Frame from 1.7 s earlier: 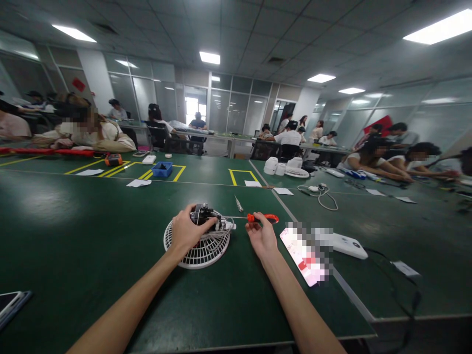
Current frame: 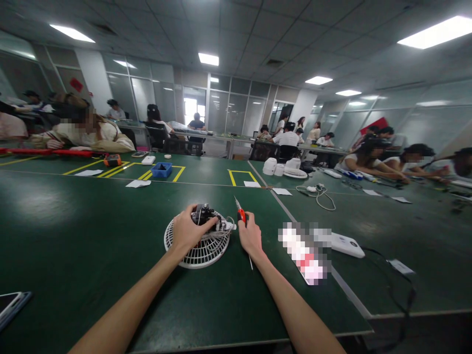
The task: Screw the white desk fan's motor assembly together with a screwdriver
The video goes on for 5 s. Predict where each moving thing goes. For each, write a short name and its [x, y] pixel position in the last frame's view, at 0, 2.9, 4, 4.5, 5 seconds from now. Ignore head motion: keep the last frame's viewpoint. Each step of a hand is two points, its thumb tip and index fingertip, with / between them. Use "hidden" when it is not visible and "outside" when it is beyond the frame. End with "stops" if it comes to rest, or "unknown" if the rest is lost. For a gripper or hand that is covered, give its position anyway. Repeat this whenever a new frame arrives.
white fan grille with motor assembly: [198, 236] [53, 236] [65, 235] [77, 234] [87, 233]
orange and black screwdriver: [248, 248] hidden hidden [248, 235] [248, 235]
left hand: [215, 217]/[201, 208] [109, 209]/[115, 204] [189, 220]/[184, 203] unknown
right hand: [241, 222]/[242, 215] [242, 226]/[238, 216] [236, 227]/[232, 217] [208, 243]/[207, 229] [206, 244]/[210, 228]

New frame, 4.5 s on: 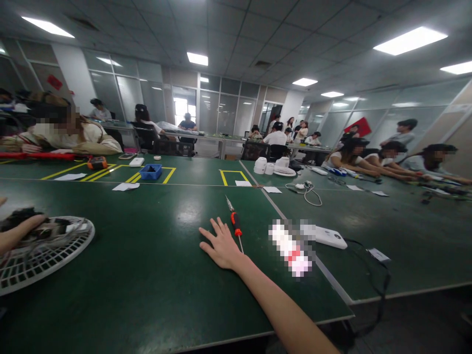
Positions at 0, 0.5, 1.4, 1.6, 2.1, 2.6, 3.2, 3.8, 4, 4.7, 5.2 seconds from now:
white fan grille with motor assembly: [58, 242] [69, 241] [191, 226] stops
orange and black screwdriver: [239, 234] [239, 234] [239, 234] [239, 234] hidden hidden hidden [229, 230] [229, 233] [235, 213] [237, 215]
right hand: [200, 243]/[198, 230] [198, 245]/[202, 228] [215, 232]/[216, 208] [211, 233]/[209, 209] [208, 232]/[204, 217] [206, 237]/[198, 228] [216, 230]/[208, 214] [224, 229]/[229, 214] [226, 223]/[230, 213] [235, 208]/[241, 209] [236, 210]/[242, 213]

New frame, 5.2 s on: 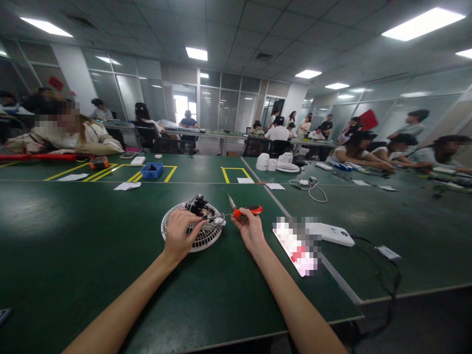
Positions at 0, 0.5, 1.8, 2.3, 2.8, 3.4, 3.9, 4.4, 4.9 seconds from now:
left hand: [203, 221]/[201, 221] [204, 222]/[203, 222] [209, 227]/[206, 212] [200, 216]/[189, 199] [197, 215]/[189, 206] [197, 214]/[189, 207] [202, 216]/[186, 206] [201, 215]/[188, 202] [201, 215]/[189, 203]

